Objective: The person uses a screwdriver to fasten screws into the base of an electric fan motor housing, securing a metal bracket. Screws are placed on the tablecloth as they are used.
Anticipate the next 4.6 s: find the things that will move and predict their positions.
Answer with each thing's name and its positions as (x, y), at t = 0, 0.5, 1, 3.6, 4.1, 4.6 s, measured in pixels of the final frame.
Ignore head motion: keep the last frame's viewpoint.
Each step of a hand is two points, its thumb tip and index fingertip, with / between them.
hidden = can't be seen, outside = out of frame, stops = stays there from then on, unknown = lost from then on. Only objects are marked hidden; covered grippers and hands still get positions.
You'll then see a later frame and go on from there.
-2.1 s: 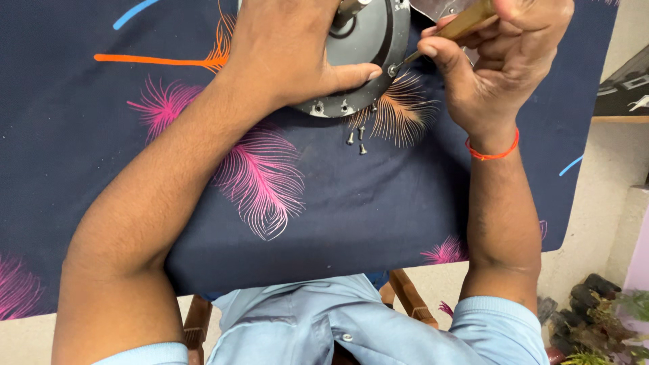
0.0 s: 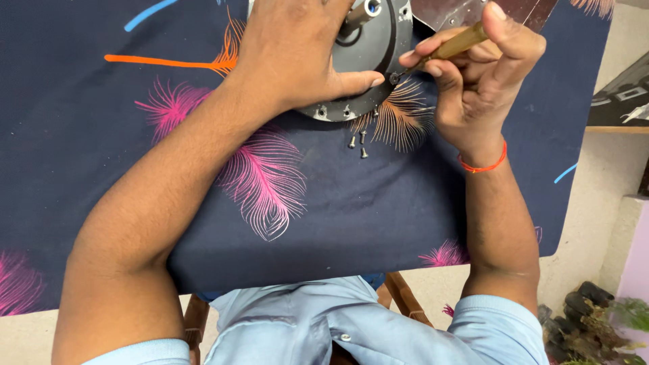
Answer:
screwdriver with amber handle: (454, 46) (460, 57) (461, 55) (470, 42) (476, 35) (419, 43)
right hand: (431, 52)/(492, 14) (434, 59)/(500, 33) (434, 55)/(504, 37) (436, 43)/(517, 16) (444, 44)/(519, 12) (402, 47)/(433, 16)

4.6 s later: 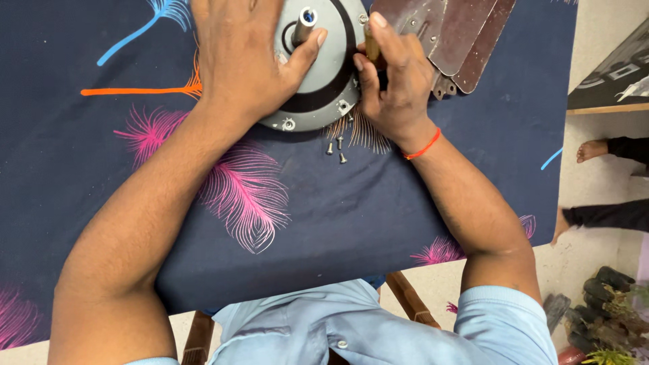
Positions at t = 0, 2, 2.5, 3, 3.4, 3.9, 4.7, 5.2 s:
screwdriver with amber handle: (372, 47) hidden (379, 81) (391, 69) (369, 72) (358, 85) (361, 75) (376, 72)
left hand: (314, 40)/(288, 3) (298, 51)/(268, 23) unknown
right hand: (360, 52)/(376, 20) (373, 43)/(378, 14) (359, 68)/(369, 38) (365, 64)/(373, 22) (370, 55)/(372, 21) (367, 62)/(363, 39) (364, 75)/(366, 37) (378, 44)/(382, 32)

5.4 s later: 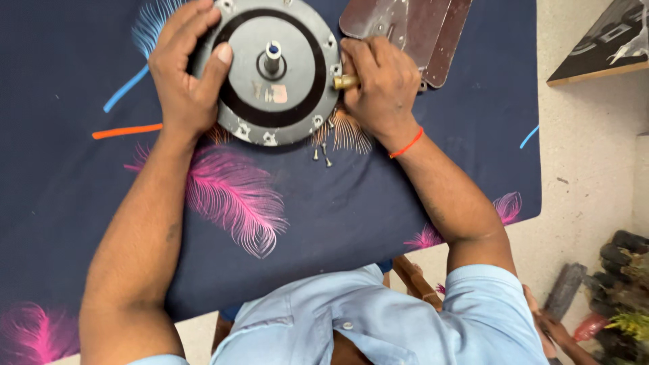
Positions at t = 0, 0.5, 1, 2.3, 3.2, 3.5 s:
screwdriver with amber handle: (348, 82) (340, 77) (338, 80) (373, 81) (348, 117) (352, 105)
left hand: (226, 52)/(214, 17) (222, 51)/(215, 27) (222, 50)/(216, 25) (217, 49)/(211, 38) (214, 37)/(206, 53) (205, 40)/(206, 47)
right hand: (347, 56)/(346, 44) (351, 66)/(341, 41) (352, 70)/(341, 43) (372, 67)/(373, 49) (339, 99)/(338, 62) (340, 96)/(342, 63)

